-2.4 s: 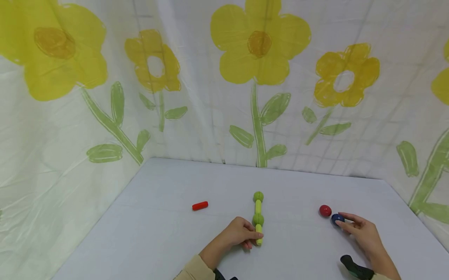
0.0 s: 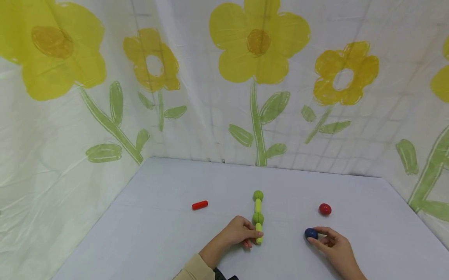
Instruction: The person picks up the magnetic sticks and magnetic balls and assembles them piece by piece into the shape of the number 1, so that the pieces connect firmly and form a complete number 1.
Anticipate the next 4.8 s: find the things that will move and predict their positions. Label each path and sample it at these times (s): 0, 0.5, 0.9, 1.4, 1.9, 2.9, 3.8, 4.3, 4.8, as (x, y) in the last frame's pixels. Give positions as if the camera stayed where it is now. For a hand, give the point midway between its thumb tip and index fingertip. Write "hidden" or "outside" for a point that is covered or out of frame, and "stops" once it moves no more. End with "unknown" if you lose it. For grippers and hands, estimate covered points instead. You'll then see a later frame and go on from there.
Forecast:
blue magnetic ball: (311, 234) (298, 236) (292, 238) (280, 241) (267, 247) (259, 249) stops
left hand: (258, 237) (258, 237) (257, 237) (257, 236) (257, 237) (258, 237) (258, 237) (254, 232) (243, 223)
right hand: (309, 234) (295, 237) (289, 239) (277, 241) (264, 247) (257, 249) stops

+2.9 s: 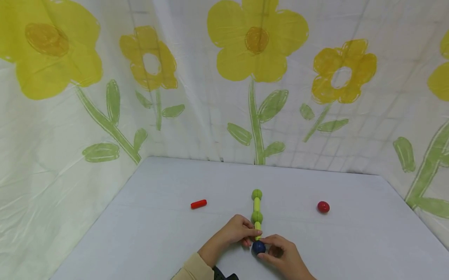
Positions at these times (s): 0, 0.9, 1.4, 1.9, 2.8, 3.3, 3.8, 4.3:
left hand: (257, 236) (257, 236) (253, 231) (242, 222) (218, 202) (201, 197) (195, 198) (196, 203)

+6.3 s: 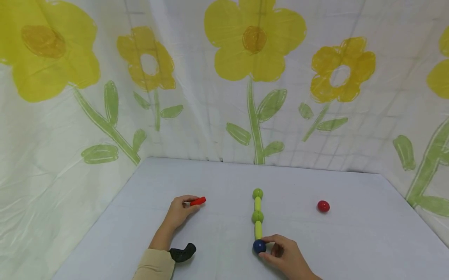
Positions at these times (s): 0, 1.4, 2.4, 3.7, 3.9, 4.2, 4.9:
blue magnetic ball: (259, 247) (259, 233) (259, 225) stops
red magnetic stick: (198, 201) (216, 211) (238, 226) (252, 237) (253, 237) stops
green magnetic stick-and-ball chain: (257, 216) (258, 207) (258, 200) stops
left hand: (196, 203) (213, 214) (236, 228) (251, 239) stops
right hand: (257, 247) (257, 234) (258, 226) stops

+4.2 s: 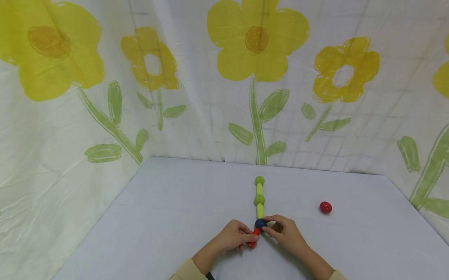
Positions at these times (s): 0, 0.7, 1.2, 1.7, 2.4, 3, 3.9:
right hand: (259, 225) (259, 225) (260, 225) (260, 225) (271, 216) (303, 203) (325, 203)

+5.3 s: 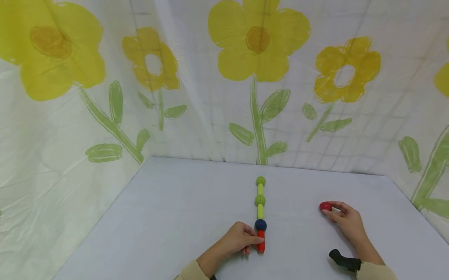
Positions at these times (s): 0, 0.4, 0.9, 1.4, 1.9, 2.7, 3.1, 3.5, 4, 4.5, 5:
red magnetic ball: (326, 207) (326, 208) (326, 210) (321, 217) (313, 228) (302, 242) (294, 247) (282, 252) (271, 262) (263, 263) hidden
right hand: (324, 207) (323, 207) (324, 211) (318, 219) (309, 231) (297, 243) (288, 247) (277, 253) (267, 260) (259, 263) unknown

